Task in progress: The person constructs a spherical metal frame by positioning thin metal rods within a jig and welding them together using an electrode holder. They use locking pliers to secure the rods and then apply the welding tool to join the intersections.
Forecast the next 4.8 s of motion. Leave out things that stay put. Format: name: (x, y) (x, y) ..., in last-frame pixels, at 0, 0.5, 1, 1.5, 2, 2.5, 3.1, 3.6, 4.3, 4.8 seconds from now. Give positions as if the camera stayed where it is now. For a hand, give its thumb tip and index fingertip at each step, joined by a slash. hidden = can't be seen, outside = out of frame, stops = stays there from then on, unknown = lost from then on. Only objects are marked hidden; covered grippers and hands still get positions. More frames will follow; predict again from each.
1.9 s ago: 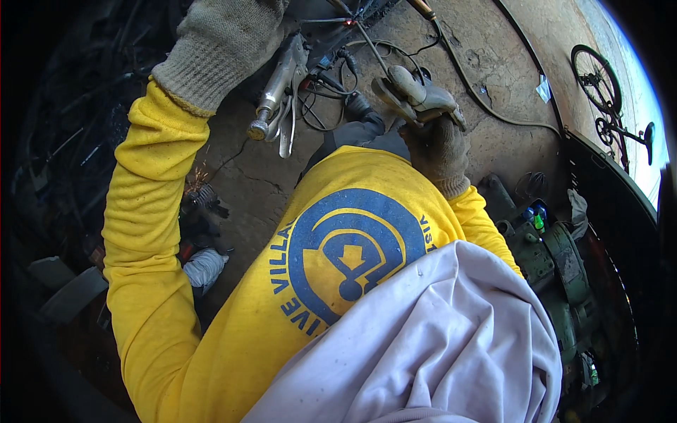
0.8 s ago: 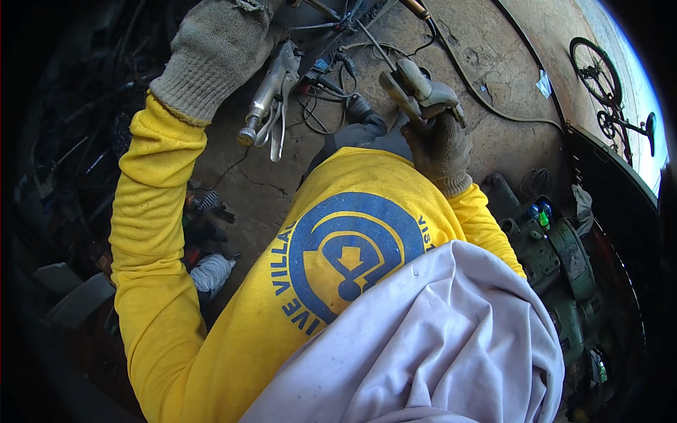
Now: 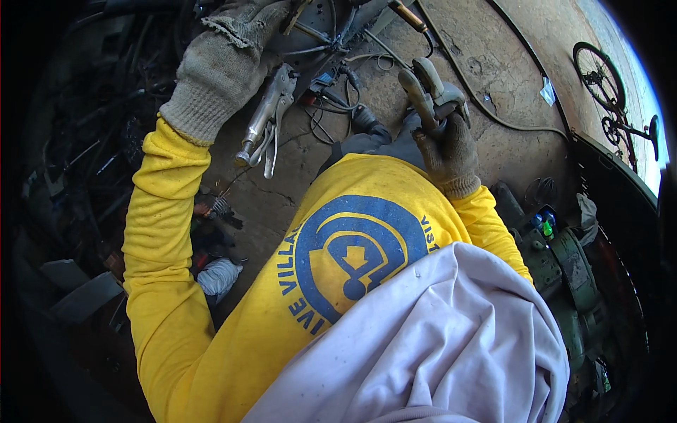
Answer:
welding electrode holder: (432, 97) (553, 34) hidden hidden hidden hidden hidden hidden hidden hidden
silver locking pliers: hidden outside outside outside outside outside outside outside (242, 18) (93, 54)
left hand: (271, 48)/(284, 5) (268, 51)/(282, 10) (278, 51)/(288, 16) (272, 58)/(280, 28) (267, 45)/(273, 12) outside outside outside (238, 9)/outside unknown
right hand: (415, 139)/(429, 107) (515, 55)/(525, 43) unknown

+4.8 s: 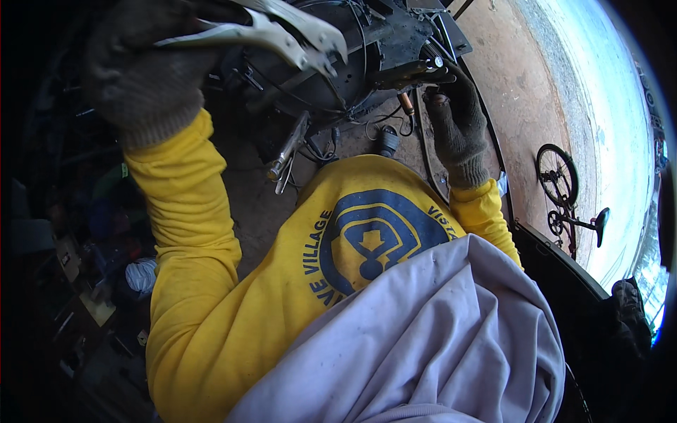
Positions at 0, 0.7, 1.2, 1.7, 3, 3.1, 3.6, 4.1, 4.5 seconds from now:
left hand: (215, 18)/outside outside outside outside outside outside outside (299, 191)/(310, 124) (293, 168)/(301, 113)
right hand: (437, 94)/(442, 67) (444, 61)/(422, 65) (423, 72)/(422, 64) (426, 64)/(424, 92) (320, 142)/(329, 141) (311, 151)/(324, 149) (297, 156)/(295, 177) (287, 191)/(283, 181) (275, 216)/(266, 190)

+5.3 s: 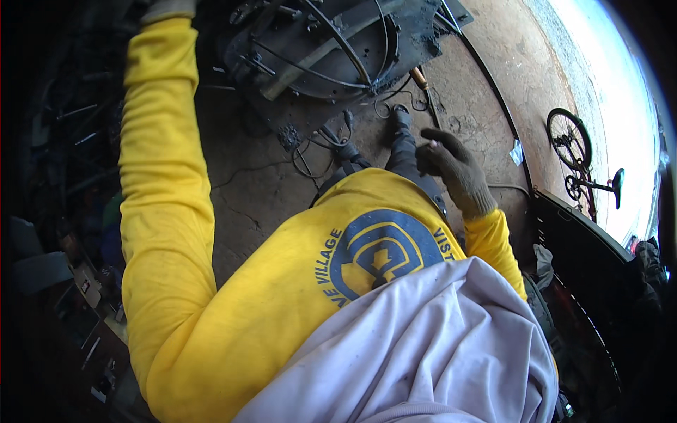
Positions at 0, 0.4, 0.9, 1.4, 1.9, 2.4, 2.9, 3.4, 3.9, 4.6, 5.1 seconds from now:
right hand: (431, 143)/(421, 133) (436, 160)/(435, 153) (429, 137)/(427, 127) (372, 29)/(382, 32) (368, 36)/(373, 42) (367, 35)/(372, 42) outside outside outside/(289, 1) outside outside

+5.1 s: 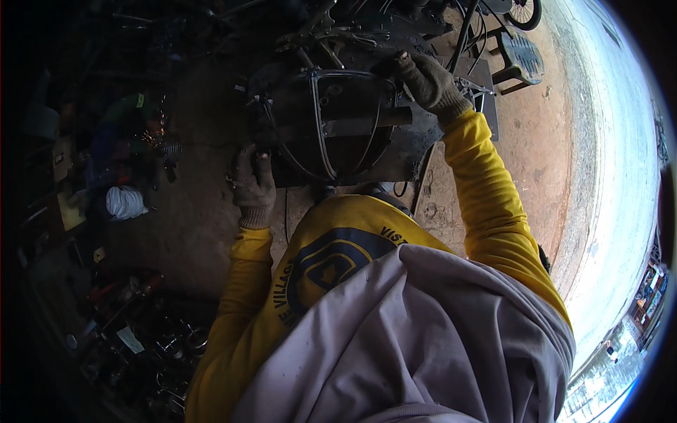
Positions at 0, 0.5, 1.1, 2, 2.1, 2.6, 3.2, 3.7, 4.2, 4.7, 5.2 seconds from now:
thin metal rod: hidden hidden hidden (381, 29) (374, 33) (359, 51) hidden hidden (362, 55) (353, 60) (342, 53)
left hand: (264, 154)/(255, 143) (263, 160)/(247, 149) (265, 155)/(249, 146) (274, 156)/(252, 145) (272, 155)/(250, 145) (268, 156)/(247, 146) (267, 153)/(250, 144) (268, 155)/(249, 144) (260, 159)/(246, 148) (317, 137)/(314, 125) (323, 124)/(312, 130)
right hand: (395, 58)/(384, 67) (480, 43)/(455, 41) (378, 14)/(374, 12) outside outside outside (339, 10)/outside (355, 2)/outside (343, 6)/outside (349, 7)/outside (352, 11)/outside

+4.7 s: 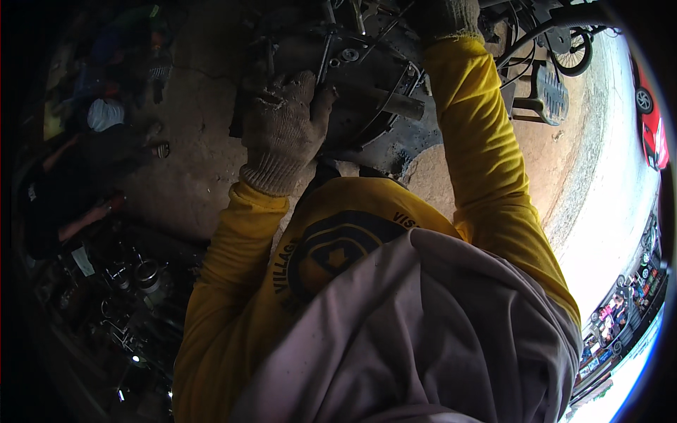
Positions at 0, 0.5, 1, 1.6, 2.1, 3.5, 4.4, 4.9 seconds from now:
curved metal rod frame: (323, 82) (326, 80) (326, 79) (327, 79) (326, 80) (323, 90) (329, 88) (337, 84)
thin metal rod: (386, 32) (377, 21) (374, 22) (414, 35) (407, 4) hidden hidden hidden
left hand: (316, 99)/(318, 85) (328, 88)/(313, 90) (331, 87)/(315, 89) (324, 93)/(312, 88) (331, 91)/(312, 93) (321, 90)/(312, 85) (310, 102)/(309, 84) (295, 98)/(298, 81)
right hand: outside outside outside outside outside outside (362, 121)/(359, 121) (372, 113)/(365, 114)

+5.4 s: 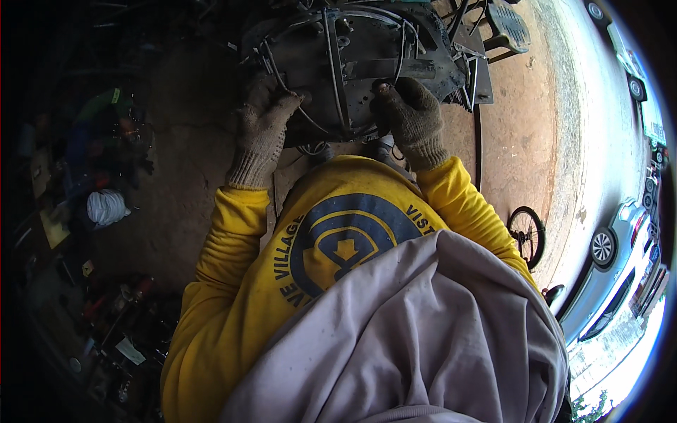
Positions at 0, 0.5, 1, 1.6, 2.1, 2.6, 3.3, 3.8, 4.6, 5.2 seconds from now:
curved metal rod frame: (335, 70) (340, 70) (346, 67) (346, 73) (316, 72) (303, 65) (379, 60) (459, 91) (486, 106) (449, 111)
left hand: (294, 92)/(292, 78) (271, 103)/(262, 76) (262, 97)/(263, 77) (269, 93)/(261, 75) (260, 98)/(256, 83) (272, 104)/(260, 81) (331, 103)/(398, 62) (392, 96)/(463, 40) (427, 115)/(494, 69) (352, 121)/(445, 104)
right hand: (381, 84)/(376, 92) (383, 85)/(385, 88) (395, 80)/(412, 68) (404, 85)/(412, 75) (369, 79)/(382, 67) (433, 51)/(438, 38) (451, 78)/(447, 37) (548, 101)/(532, 45) (511, 130)/(542, 83) (566, 120)/(526, 68)

